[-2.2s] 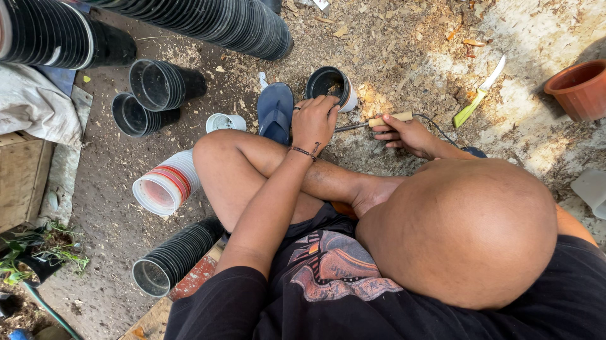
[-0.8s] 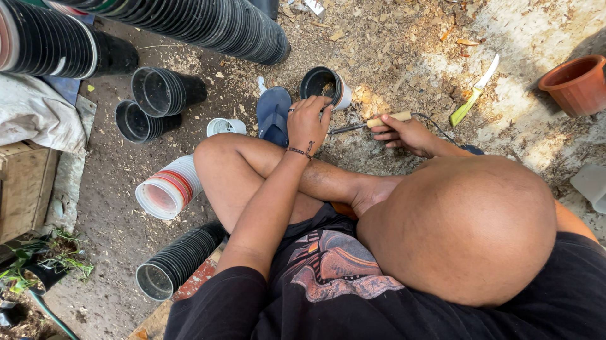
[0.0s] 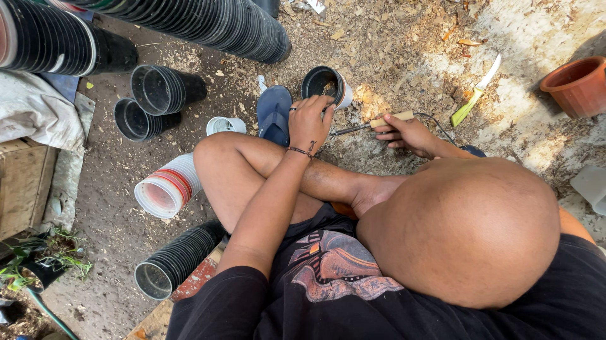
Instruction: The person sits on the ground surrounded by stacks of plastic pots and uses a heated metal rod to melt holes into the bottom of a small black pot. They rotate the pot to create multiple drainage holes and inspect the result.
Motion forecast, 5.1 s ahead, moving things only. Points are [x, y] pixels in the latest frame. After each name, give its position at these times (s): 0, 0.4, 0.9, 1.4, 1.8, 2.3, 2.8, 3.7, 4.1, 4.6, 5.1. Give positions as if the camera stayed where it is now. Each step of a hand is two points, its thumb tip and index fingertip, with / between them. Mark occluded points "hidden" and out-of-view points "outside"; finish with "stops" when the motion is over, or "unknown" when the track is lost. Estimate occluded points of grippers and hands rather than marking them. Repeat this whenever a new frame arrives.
soldering iron with wooden handle: [376, 123] [413, 114] outside outside outside [559, 280] [551, 287] [551, 287] hidden hidden hidden
small black plastic pot: [324, 87] [323, 92] [323, 98] [322, 101] [342, 111] [352, 119] [351, 112] [376, 125] [343, 129] [465, 7] [444, 49]
small black plastic pot: hidden hidden hidden hidden hidden hidden hidden hidden hidden [323, 150] [335, 121]
short stack of small nested pots: [341, 93] [338, 100] [339, 122] [342, 145] [381, 170] [403, 180] [399, 169] [418, 315] [361, 220] [323, 157] [335, 126]
left hand: [332, 107]/[332, 102] [334, 115]/[334, 109] [331, 120]/[333, 118] [335, 121]/[336, 115] [355, 131]/[350, 120] [355, 138]/[355, 119] [361, 137]/[333, 85] [388, 151]/[363, 88] [368, 151]/[333, 94] [350, 125]/[314, 80] [349, 118]/[317, 74]
right hand: [388, 115]/[378, 119] [433, 106]/[417, 110] outside outside outside [569, 301]/[556, 279] [549, 300]/[530, 276] outside [348, 146]/[355, 137] outside [474, 30]/[460, 38]

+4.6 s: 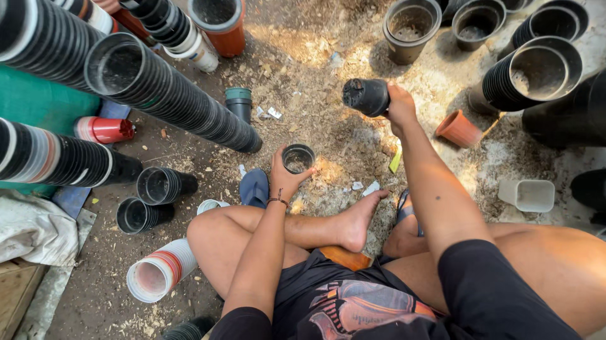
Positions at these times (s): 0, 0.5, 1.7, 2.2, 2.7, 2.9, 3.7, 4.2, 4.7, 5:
small black plastic pot: [367, 97] [367, 125] [347, 107] [353, 109] [358, 106] [357, 106] [306, 117] [312, 135] [315, 134] [318, 131]
small black plastic pot: [297, 159] [301, 156] [303, 190] stops
short stack of small nested pots: [297, 162] [302, 158] [303, 193] stops
left hand: [315, 171]/[285, 145] [314, 170]/[286, 143] [361, 129]/[343, 100] [337, 118]/[340, 101] [332, 116]/[331, 99] [358, 119]/[352, 97] [269, 111]/[289, 86] [272, 111]/[305, 91] [283, 111]/[312, 98] [289, 109]/[312, 95]
right hand: [390, 85]/[379, 90] [380, 113]/[374, 118] [373, 85]/[359, 91] [376, 80]/[362, 87] [383, 73]/[370, 78] [381, 74]/[366, 79] [333, 130]/[332, 120] [321, 157]/[309, 143] [325, 153]/[324, 152] [328, 151]/[329, 145]

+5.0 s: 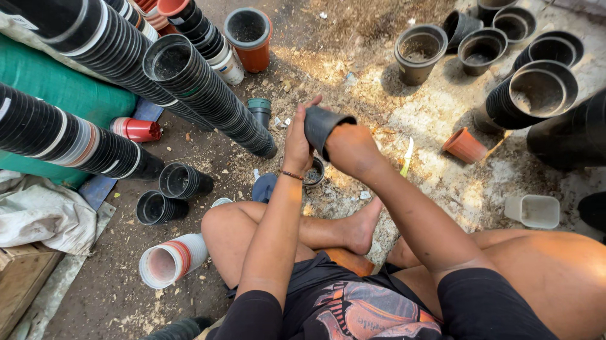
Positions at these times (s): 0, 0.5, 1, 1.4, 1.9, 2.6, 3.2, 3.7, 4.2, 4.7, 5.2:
small black plastic pot: [326, 129] [309, 126] [325, 114] [324, 118] [325, 124] [322, 129] [362, 123] [400, 117] [365, 121] [360, 121] [360, 120]
left hand: [300, 106]/[322, 98] [277, 103]/[304, 93] [350, 131]/[312, 83] [353, 142]/[317, 104] [355, 145]/[326, 116] [340, 152]/[317, 124] [376, 138]/[348, 108] [403, 138]/[376, 103] [327, 98]/[363, 95] stops
right hand: [333, 148]/[334, 144] [341, 109]/[354, 88] [331, 141]/[331, 90] [331, 144]/[329, 91] [335, 151]/[328, 95] [331, 160]/[321, 105] [370, 148]/[357, 98] [409, 149]/[417, 83] [386, 129]/[386, 120] [368, 134]/[372, 135] [363, 126]/[367, 127]

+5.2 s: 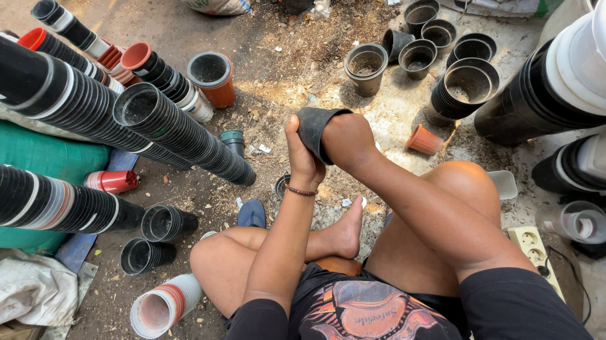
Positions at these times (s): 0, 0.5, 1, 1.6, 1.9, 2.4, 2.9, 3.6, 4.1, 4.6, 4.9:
small black plastic pot: [320, 132] [309, 134] [315, 140] [310, 144] [311, 144] [319, 137] [324, 137] [294, 143] [313, 135] [292, 140] [270, 124]
left hand: [290, 119]/[319, 114] [275, 123]/[305, 115] [278, 124]/[309, 119] [274, 129]/[305, 122] [274, 131]/[303, 123] [283, 131]/[300, 127] [291, 132]/[304, 132] [261, 134]/[286, 125] [310, 143]/[263, 120] [314, 164]/[261, 148] [247, 147]/[230, 128]
right hand: [323, 137]/[327, 138] [330, 131]/[337, 125] [333, 131]/[326, 114] [328, 131]/[321, 119] [328, 129]/[323, 116] [318, 143]/[320, 139] [317, 142]/[315, 136] [353, 105]/[360, 102] [339, 142]/[325, 106] [322, 139]/[295, 110] [289, 106]/[281, 98]

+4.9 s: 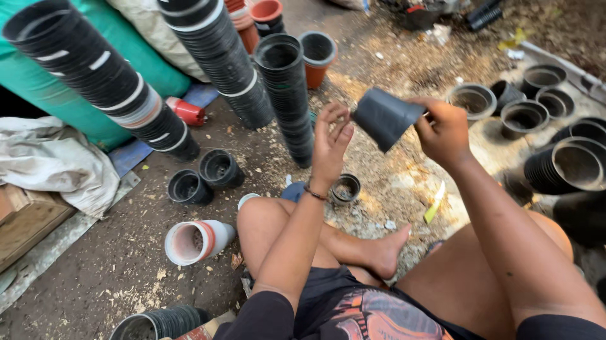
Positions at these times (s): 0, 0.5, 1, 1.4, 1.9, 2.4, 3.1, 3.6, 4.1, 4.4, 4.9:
small black plastic pot: [386, 118] [279, 47] [268, 46] [259, 46] stops
small black plastic pot: [346, 187] [346, 187] [345, 174] [356, 175] [367, 169] [368, 169] [406, 148] [429, 169] [411, 144] [415, 139] [439, 137]
short stack of small nested pots: [345, 191] [345, 191] [345, 179] [356, 178] [364, 175] [365, 178] [353, 174] [349, 178] stops
left hand: [349, 130]/[336, 106] [336, 168]/[335, 163] [343, 199]/[338, 170] [348, 199]/[350, 166] [351, 193]/[356, 164] [355, 195]/[358, 167] [360, 193]/[344, 165] [355, 195]/[342, 162] [390, 179]/[379, 142] [426, 163]/[413, 126] [446, 169]/[430, 127]
right hand: [409, 108]/[405, 98] [300, 28]/[303, 29] [348, 196]/[348, 192] [351, 196]/[350, 190] [352, 188]/[357, 189] [359, 186]/[363, 187] [426, 150]/[420, 153] [435, 170]/[426, 172] [431, 137]/[416, 141] [429, 133]/[414, 136] [447, 124]/[430, 128]

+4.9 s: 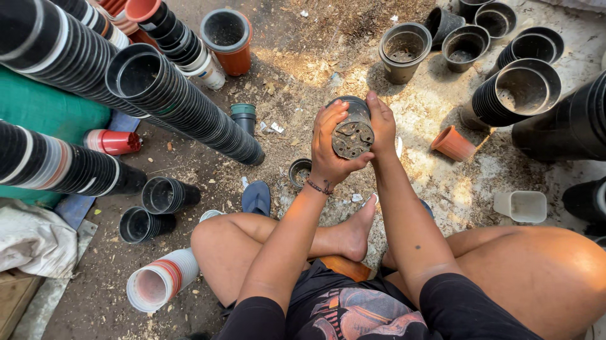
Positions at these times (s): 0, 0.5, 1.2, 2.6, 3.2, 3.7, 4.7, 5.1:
small black plastic pot: [350, 128] [354, 126] [361, 123] [356, 130] [358, 136] [355, 133] [356, 159] [350, 152]
left hand: [374, 153]/[344, 114] [339, 136]/[347, 110] [367, 136]/[364, 112] [344, 141]/[343, 115] [352, 152]/[351, 127] [341, 149]/[338, 123] [368, 174]/[354, 136] [368, 174]/[340, 135]
right hand: [372, 94]/[357, 102] [381, 92]/[361, 99] [384, 89]/[367, 98] [376, 91]/[364, 100] [375, 92]/[363, 102] [373, 92]/[358, 100] [373, 186]/[363, 153] [538, 189]/[553, 167]

